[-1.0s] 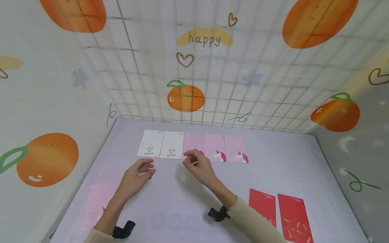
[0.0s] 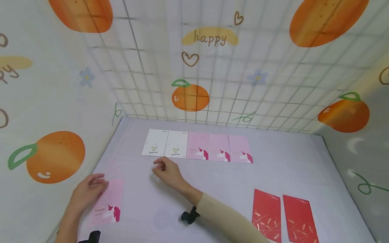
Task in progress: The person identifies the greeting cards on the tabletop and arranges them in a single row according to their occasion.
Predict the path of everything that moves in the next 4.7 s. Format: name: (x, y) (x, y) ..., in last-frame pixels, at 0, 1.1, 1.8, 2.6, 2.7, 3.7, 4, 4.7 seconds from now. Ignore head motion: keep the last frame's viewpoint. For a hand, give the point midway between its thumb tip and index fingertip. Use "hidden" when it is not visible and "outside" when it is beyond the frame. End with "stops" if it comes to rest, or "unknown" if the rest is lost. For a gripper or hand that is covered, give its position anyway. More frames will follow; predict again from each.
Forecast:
pink unicorn card: (108, 202) (108, 202) (112, 203) (118, 199) (120, 198) (164, 187) (178, 185) (205, 185)
left hand: (105, 178) (100, 186) (104, 182) (110, 176) (111, 175) (150, 166) (164, 164) (191, 163)
right hand: (153, 167) (132, 178) (130, 183) (133, 179) (134, 178) (171, 167) (184, 165) (211, 166)

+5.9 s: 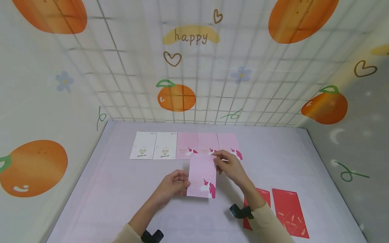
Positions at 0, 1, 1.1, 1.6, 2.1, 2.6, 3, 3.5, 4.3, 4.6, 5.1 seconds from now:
pink unicorn card: (202, 175) (199, 171) (198, 170) (198, 169) (204, 166) (224, 156) (240, 150) (251, 144) stops
left hand: (188, 179) (186, 176) (185, 176) (186, 175) (191, 171) (212, 160) (228, 153) (241, 150) (244, 153) stops
right hand: (211, 158) (211, 166) (210, 168) (209, 174) (214, 170) (234, 160) (250, 154) (262, 147) stops

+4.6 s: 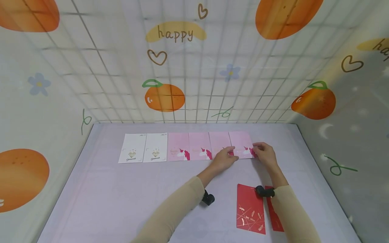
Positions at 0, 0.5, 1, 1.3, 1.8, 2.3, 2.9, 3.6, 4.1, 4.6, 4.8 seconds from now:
left hand: (235, 152) (235, 153) (227, 160) (222, 167) (219, 175) (220, 178) (235, 182) (240, 190) (239, 193) stops
right hand: (252, 146) (254, 146) (257, 150) (256, 156) (252, 164) (253, 167) (259, 178) (258, 193) stops

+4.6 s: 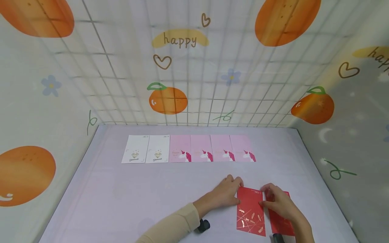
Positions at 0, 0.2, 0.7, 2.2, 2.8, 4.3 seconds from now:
red card with gold pattern: (250, 211) (250, 211) (251, 211) (252, 200) (250, 198) (242, 180)
left hand: (240, 195) (240, 195) (240, 195) (238, 191) (238, 196) (230, 181)
right hand: (258, 196) (258, 196) (258, 195) (260, 181) (259, 179) (251, 182)

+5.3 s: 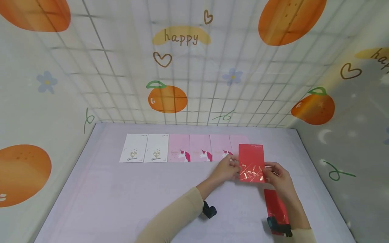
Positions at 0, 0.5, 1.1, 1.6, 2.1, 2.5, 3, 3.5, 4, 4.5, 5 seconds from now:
red card with gold pattern: (252, 163) (255, 159) (261, 149) stops
left hand: (239, 164) (242, 158) (246, 162) (249, 169) (250, 173) (250, 174) (251, 175) (253, 177) (261, 183) (267, 191) (266, 194)
right hand: (262, 165) (266, 159) (271, 150) (274, 147) (273, 148) (274, 148) (277, 150) (281, 159) (285, 176) (286, 191) (285, 196)

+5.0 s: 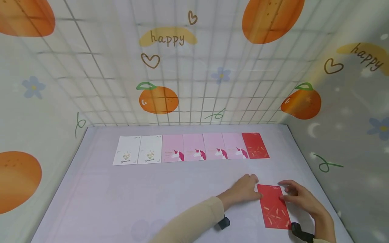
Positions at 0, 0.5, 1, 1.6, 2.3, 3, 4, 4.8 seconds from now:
red card with gold pattern: (274, 207) (274, 206) (274, 206) (274, 206) (274, 205) (264, 193) (213, 181) (205, 182)
left hand: (259, 190) (259, 192) (259, 192) (259, 192) (259, 192) (249, 186) (199, 186) (193, 187)
right hand: (277, 190) (276, 191) (276, 191) (276, 188) (277, 185) (271, 174) (222, 161) (213, 161)

